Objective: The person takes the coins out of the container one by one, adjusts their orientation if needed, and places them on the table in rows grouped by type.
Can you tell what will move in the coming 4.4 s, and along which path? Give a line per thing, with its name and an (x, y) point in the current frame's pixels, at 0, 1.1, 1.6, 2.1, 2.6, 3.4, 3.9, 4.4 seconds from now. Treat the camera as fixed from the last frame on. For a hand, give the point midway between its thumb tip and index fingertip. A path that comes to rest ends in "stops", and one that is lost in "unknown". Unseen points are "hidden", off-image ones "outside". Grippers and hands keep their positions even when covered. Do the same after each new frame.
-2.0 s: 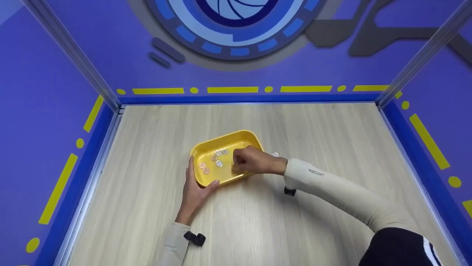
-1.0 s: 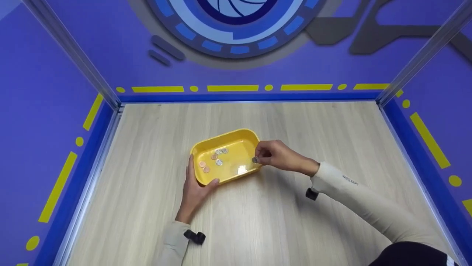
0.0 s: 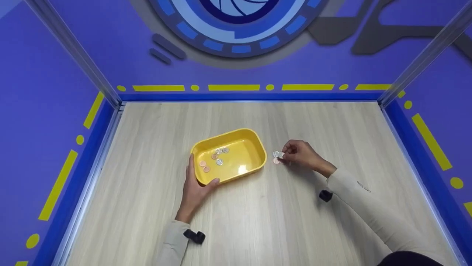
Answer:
right hand: (286, 158) (287, 158) (286, 154) (275, 148) (258, 147) (240, 149) (234, 150) (232, 154)

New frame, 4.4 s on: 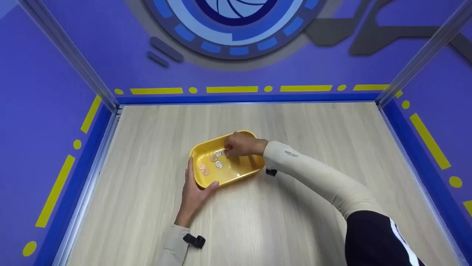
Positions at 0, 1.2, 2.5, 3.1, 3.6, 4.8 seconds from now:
silver coin: (224, 152) hidden (236, 158) (250, 155) (260, 153) (289, 157)
right hand: (231, 157) (225, 164) (240, 159) (254, 158) (263, 156) (293, 159)

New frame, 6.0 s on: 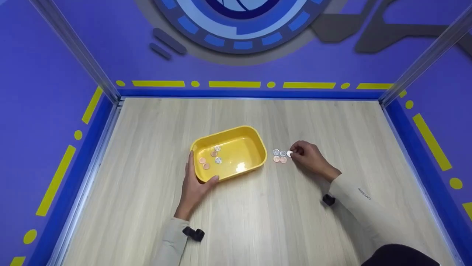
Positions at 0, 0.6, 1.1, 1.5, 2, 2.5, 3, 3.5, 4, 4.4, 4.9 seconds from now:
right hand: (293, 155) (293, 156) (291, 152) (282, 147) (269, 144) (255, 140) (239, 145) (228, 151) (220, 159) (219, 161) (219, 163)

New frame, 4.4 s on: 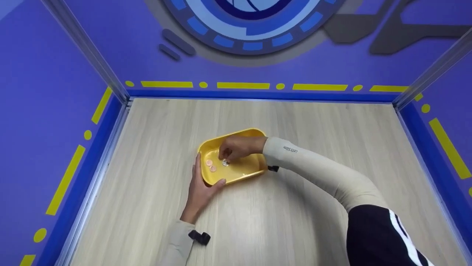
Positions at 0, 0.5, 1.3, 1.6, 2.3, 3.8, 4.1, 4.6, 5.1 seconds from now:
silver coin: (225, 163) (226, 162) (227, 163) (233, 160) (248, 149) (302, 157) (305, 158) stops
right hand: (226, 163) (226, 166) (230, 166) (231, 165) (250, 152) (304, 158) (307, 160) stops

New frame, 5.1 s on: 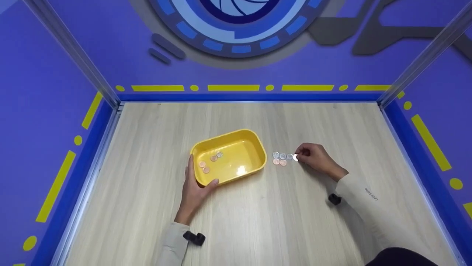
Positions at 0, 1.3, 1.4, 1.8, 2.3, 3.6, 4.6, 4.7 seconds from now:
right hand: (298, 159) (290, 152) (287, 151) (271, 148) (258, 146) (232, 151) (225, 159) (225, 160)

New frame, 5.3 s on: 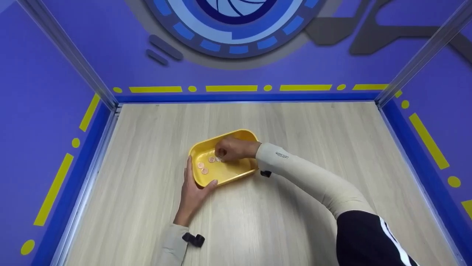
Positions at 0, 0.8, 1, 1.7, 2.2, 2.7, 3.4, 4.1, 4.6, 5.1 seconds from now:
silver coin: (220, 159) (220, 162) (220, 163) (226, 159) (246, 150) (266, 147) (282, 148) (292, 150) (296, 152) (302, 157)
right hand: (222, 161) (220, 164) (222, 165) (229, 162) (247, 152) (268, 149) (284, 150) (293, 153) (299, 155) (305, 159)

